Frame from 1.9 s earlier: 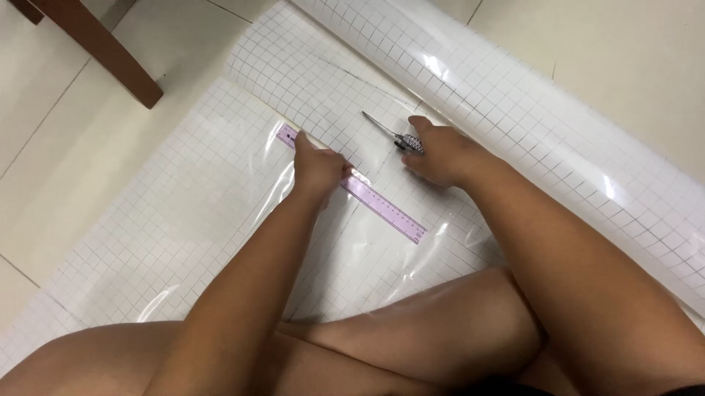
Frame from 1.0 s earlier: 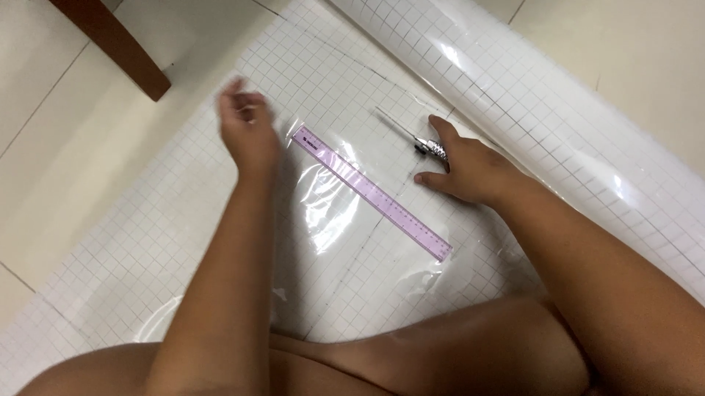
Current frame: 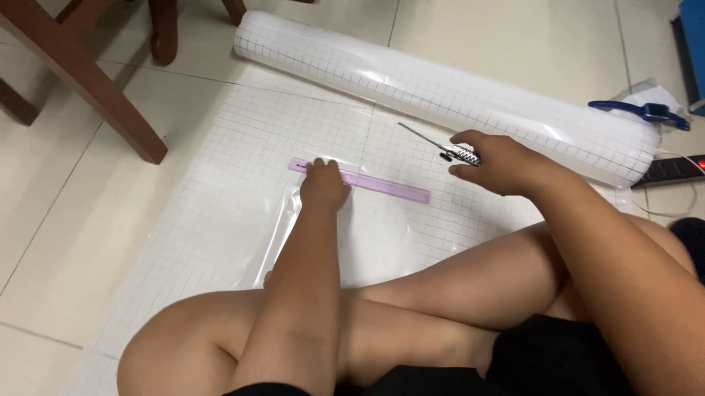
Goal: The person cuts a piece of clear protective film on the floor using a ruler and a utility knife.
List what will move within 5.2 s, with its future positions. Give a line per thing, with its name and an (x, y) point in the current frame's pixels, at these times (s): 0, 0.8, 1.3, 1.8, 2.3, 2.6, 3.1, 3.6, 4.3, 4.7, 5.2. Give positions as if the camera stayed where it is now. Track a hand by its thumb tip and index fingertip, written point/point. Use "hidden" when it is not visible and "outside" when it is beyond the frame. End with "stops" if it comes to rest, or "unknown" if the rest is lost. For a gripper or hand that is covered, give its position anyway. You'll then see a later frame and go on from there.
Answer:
pink plastic ruler: (359, 180) (395, 182) (398, 182) (397, 180) (397, 181) (398, 180) (385, 188) (382, 195) (396, 191) (394, 190) (398, 184)
metal utility knife: (449, 151) (425, 166) (421, 164) (423, 164) (423, 166) (424, 162) (441, 161) (444, 184) (435, 166) (437, 158) (423, 168)
left hand: (345, 188)/(332, 173) (382, 185)/(354, 171) (388, 183)/(356, 168) (388, 182)/(355, 167) (389, 184)/(354, 168) (387, 184)/(353, 167) (373, 189)/(346, 181) (372, 195)/(342, 185) (387, 191)/(357, 174) (390, 197)/(355, 177) (390, 191)/(360, 173)
right hand: (465, 168)/(462, 144) (428, 188)/(439, 179) (428, 191)/(436, 171) (428, 191)/(437, 169) (429, 193)/(437, 170) (429, 185)/(438, 173) (468, 176)/(460, 182) (469, 206)/(463, 207) (421, 189)/(446, 181) (431, 173)/(449, 171) (421, 196)/(437, 177)

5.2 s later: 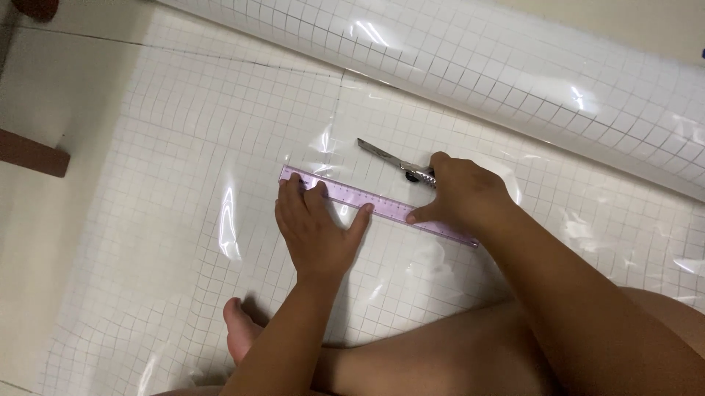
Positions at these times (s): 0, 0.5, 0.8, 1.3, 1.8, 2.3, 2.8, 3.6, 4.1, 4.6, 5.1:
metal utility knife: (414, 171) (413, 173) (408, 173) (408, 173) (409, 172) (403, 173) (409, 166) (442, 112) (429, 105) stops
left hand: (371, 206)/(322, 189) (132, 167)/(99, 176) (309, 186)/(272, 163) (366, 214)/(315, 189) (370, 213)/(319, 190) (224, 176)/(122, 150) (367, 209)/(339, 186) (297, 178)/(362, 159) (308, 172)/(368, 158) (320, 165)/(373, 157) (351, 165)/(327, 113)
right hand: (414, 220)/(437, 181) (409, 231)/(433, 180) (409, 221)/(431, 179) (409, 221)/(432, 182) (413, 221)/(433, 177) (407, 221)/(426, 175) (412, 213)/(431, 172) (409, 145)/(430, 147) (391, 158)/(417, 141) (392, 164)/(414, 142) (393, 164)/(417, 143)

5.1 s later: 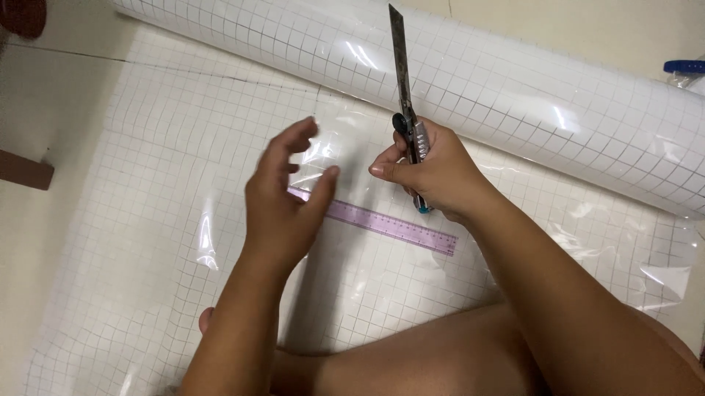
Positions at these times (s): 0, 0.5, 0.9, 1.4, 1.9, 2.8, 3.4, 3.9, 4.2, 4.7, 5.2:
metal utility knife: (410, 119) (410, 121) (408, 128) (407, 131) (393, 147) (391, 179) (394, 184) stops
left hand: (335, 172)/(311, 121) (327, 168)/(316, 155) (153, 139)/(130, 155) (169, 130)/(203, 164) (319, 232)/(303, 222) (358, 218)/(296, 190) (362, 220)/(298, 191) (363, 220)/(301, 192) stops
right hand: (377, 171)/(400, 150) (377, 172)/(400, 152) (380, 172)/(400, 155) (389, 175)/(401, 158) (386, 187)/(400, 177) (399, 216)/(409, 200) (407, 228)/(415, 193) (409, 228)/(416, 192) (408, 228)/(415, 192) (409, 224)/(416, 188) (415, 226)/(415, 194)

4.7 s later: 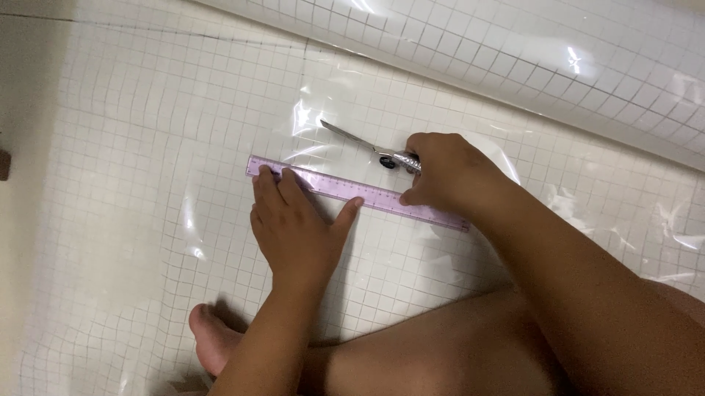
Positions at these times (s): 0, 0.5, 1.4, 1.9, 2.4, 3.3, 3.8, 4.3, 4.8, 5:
metal utility knife: (390, 155) (390, 157) (391, 157) (407, 157) (407, 159) (404, 160) (347, 173) (364, 150) (378, 150) (384, 152)
right hand: (409, 199)/(413, 158) (415, 201)/(412, 165) (413, 203)/(412, 174) (435, 211)/(435, 176) (433, 212)/(434, 179) (428, 208)/(432, 179) (377, 180)/(346, 161) (391, 173)/(371, 137) (403, 202)/(395, 148) (414, 201)/(399, 146)

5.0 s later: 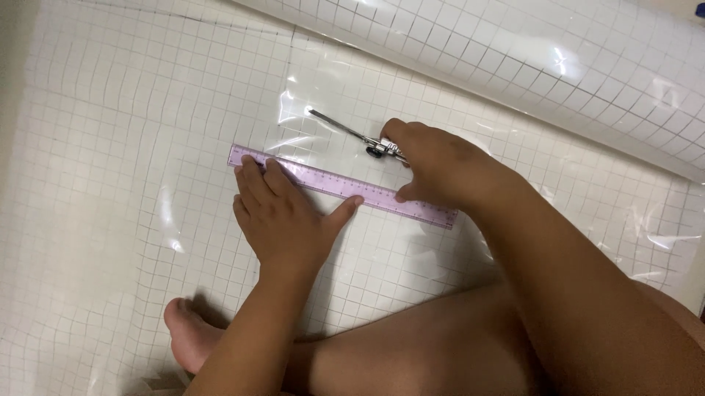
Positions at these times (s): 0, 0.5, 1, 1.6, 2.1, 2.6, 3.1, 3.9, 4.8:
metal utility knife: (378, 145) (385, 142) (383, 143) (320, 171) (318, 170) (337, 174) (375, 182) (359, 171) (326, 159)
right hand: (407, 197)/(393, 140) (417, 198)/(401, 139) (412, 190)/(399, 139) (343, 192)/(308, 168) (338, 189)/(310, 169) (355, 187)/(325, 167) (416, 191)/(364, 176) (383, 195)/(381, 164) (356, 169)/(352, 158)

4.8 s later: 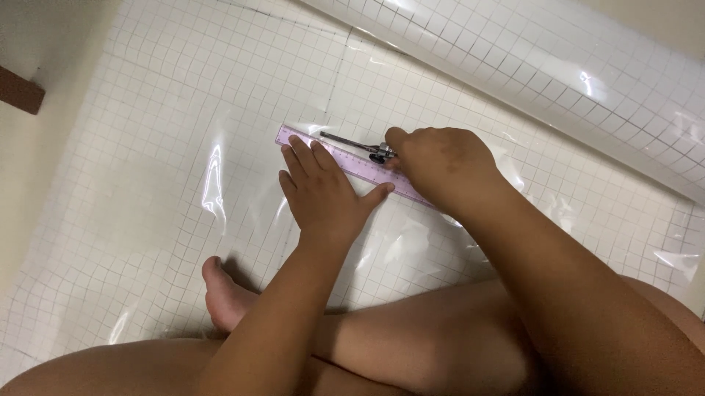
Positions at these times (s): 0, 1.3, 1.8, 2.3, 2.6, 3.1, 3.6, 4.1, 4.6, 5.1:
metal utility knife: (379, 151) (438, 177) (421, 121) (397, 137) (400, 134) (384, 157) (391, 159) (437, 171) (442, 170) (375, 160)
left hand: (390, 187)/(315, 146) (395, 185)/(319, 145) (393, 185)/(316, 146) (382, 181)/(332, 155) (383, 185)/(342, 163) (385, 180)/(342, 157) (385, 179)/(340, 156) (388, 178)/(340, 156) (389, 179)/(338, 168) (385, 182)/(339, 159)
right hand: (407, 163)/(402, 153) (461, 192)/(468, 195) (423, 176)/(448, 130) (414, 183)/(423, 142) (413, 177)/(421, 134) (413, 160)/(380, 152) (423, 165)/(384, 158) (474, 177)/(430, 167) (466, 171)/(434, 168) (404, 175)/(369, 154)

